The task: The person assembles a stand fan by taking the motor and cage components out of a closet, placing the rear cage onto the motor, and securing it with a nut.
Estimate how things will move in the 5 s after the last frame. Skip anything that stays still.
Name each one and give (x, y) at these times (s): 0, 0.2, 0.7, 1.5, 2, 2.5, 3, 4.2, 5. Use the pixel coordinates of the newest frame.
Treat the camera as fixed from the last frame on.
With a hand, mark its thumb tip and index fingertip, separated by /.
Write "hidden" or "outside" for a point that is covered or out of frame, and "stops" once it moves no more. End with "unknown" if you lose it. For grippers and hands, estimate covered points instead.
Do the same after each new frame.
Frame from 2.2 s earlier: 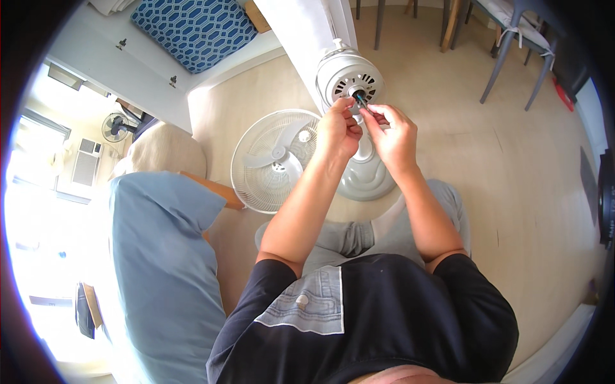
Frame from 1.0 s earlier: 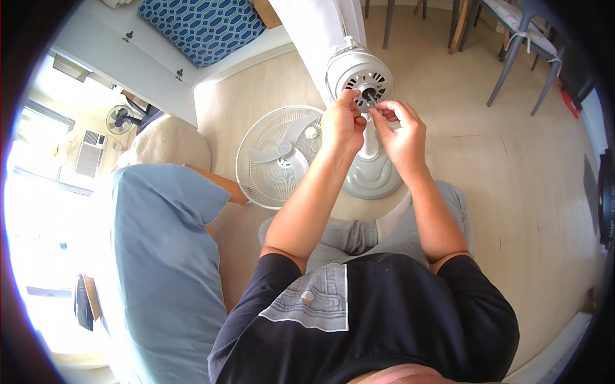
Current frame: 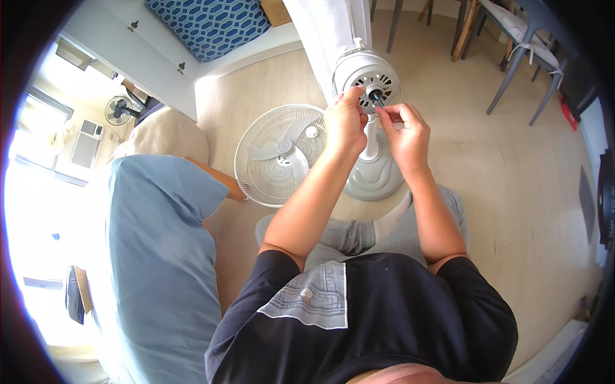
left hand: (359, 88)/(361, 90) (361, 83)/(362, 86) (357, 80)/(358, 83) (350, 73)/(353, 76) (356, 75)/(361, 78) (378, 99)/(375, 90) (364, 85)/(364, 88) (344, 89)/(345, 90) (336, 107)/(337, 105)
right hand: (381, 112)/(387, 112) (381, 114)/(386, 109) (383, 113)/(386, 109) (385, 118)/(384, 113) (374, 95)/(375, 84) (380, 93)/(379, 87) (381, 111)/(385, 106) (385, 114)/(387, 107) (395, 118)/(417, 84)

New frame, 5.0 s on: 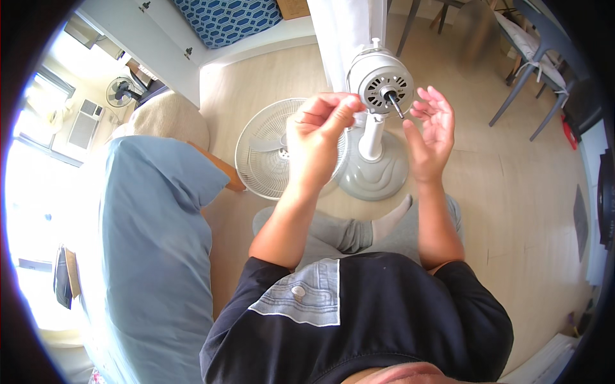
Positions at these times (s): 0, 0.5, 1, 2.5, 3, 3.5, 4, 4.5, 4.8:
left hand: (353, 102)/(354, 101) (400, 157)/(409, 130) (385, 97)/(377, 100) (374, 106)/(388, 84) (375, 106)/(377, 102) (367, 111)/(367, 109) (358, 108)/(355, 110) (328, 106)/(329, 112) (330, 108)/(335, 109)
right hand: (407, 120)/(431, 89) (432, 150)/(428, 148) (505, 184)/(516, 182) (390, 118)/(399, 113) (395, 118)/(401, 113) (392, 116)/(401, 117) (396, 116)/(401, 113) (394, 112)/(403, 109) (394, 115)/(400, 114)

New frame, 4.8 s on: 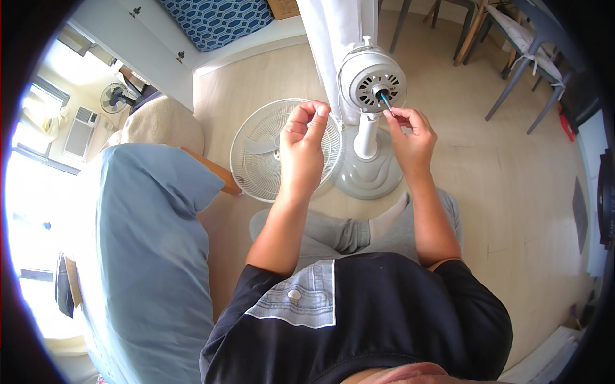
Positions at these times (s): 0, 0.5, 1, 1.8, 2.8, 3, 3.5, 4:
left hand: (323, 108)/(328, 110) (330, 110)/(336, 110) (338, 106)/(347, 110) (304, 100)/(323, 95) (251, 109)/(270, 99) (244, 112)/(264, 102) (229, 125)/(244, 112) (389, 96)/(384, 89)
right hand: (389, 113)/(395, 113) (395, 118)/(396, 113) (390, 114)/(394, 107) (389, 111)/(393, 106) (391, 108)/(402, 98) (390, 110)/(398, 98) (390, 88)/(391, 84) (396, 84)/(396, 80)

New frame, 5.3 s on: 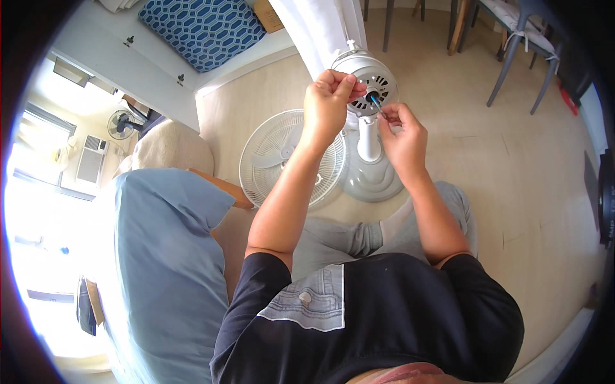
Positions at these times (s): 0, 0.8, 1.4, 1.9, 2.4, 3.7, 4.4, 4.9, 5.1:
left hand: (352, 74)/(355, 80) (339, 72)/(344, 78) (327, 71)/(335, 76) (311, 70)/(323, 74) (304, 93)/(322, 93) (346, 201)/(343, 195) (308, 193)/(306, 194) (267, 198)/(256, 204) (266, 200)/(257, 206)
right hand: (382, 115)/(386, 108) (382, 114)/(389, 108) (381, 113)/(387, 101) (382, 115)/(388, 99) (450, 103)/(448, 80) (405, 81)/(412, 57) (377, 117)/(377, 127) (375, 115)/(389, 92) (339, 161)/(352, 136)

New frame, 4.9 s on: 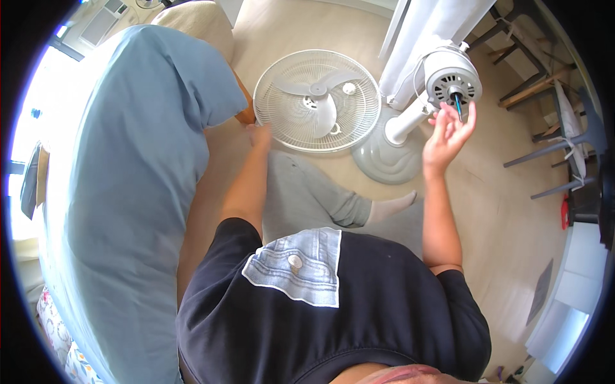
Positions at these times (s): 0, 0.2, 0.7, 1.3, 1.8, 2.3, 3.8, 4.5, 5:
white wire rear fan cage: (314, 102) (314, 102) (315, 101) (295, 79) (290, 27) outside (294, 2) (432, 93) (389, 74)
translucent three-blade fan propeller: (318, 90) (318, 90) (322, 91) (352, 46) (355, 93) (306, 115) stops
white plastic ring nut: (335, 129) (335, 129) (335, 129) (335, 129) (339, 120) (341, 114) (415, 164) (499, 204) (479, 188)
left hand: (269, 122)/(253, 124) (266, 124)/(253, 126) (267, 123)/(256, 117) (252, 92)/(245, 80) (213, 57)/(217, 45) (125, 68)/(107, 66) (100, 131)/(72, 121) (256, 72)/(236, 37) (324, 40)/outside
right hand: (446, 112)/(468, 103) (376, 126)/(401, 112) (327, 120)/(329, 120) (383, 87)/(376, 85) (380, 124)/(373, 125) (332, 119)/(333, 122) (413, 159)/(411, 157) (514, 199)/(499, 174) (493, 181)/(476, 159)

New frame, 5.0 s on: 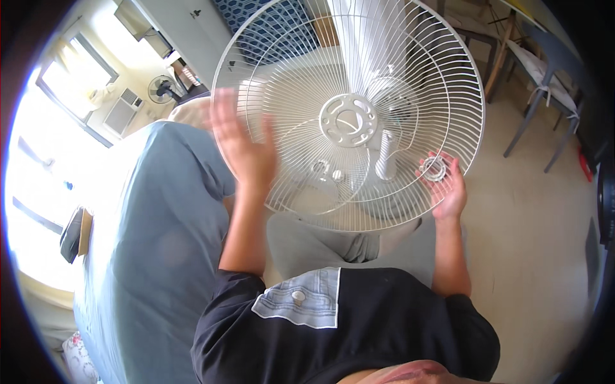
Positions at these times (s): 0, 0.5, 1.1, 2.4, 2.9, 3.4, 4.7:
white wire rear fan cage: (349, 120) (344, 123) (350, 110) (387, 134) (391, 124) (397, 112) (391, 105)
left hand: (267, 115)/(234, 89) (306, 73)/(276, 51) (300, 82)/(285, 56) (376, 184)/(354, 149) (390, 150)/(375, 116) (398, 141)/(380, 106) (392, 127)/(377, 95)
right hand: (459, 160)/(440, 152) (451, 166)/(435, 157) (456, 167)/(444, 155) (453, 74)/(451, 65) (424, 48)/(421, 41) (427, 31)/(423, 24) (403, 25)/(400, 19)

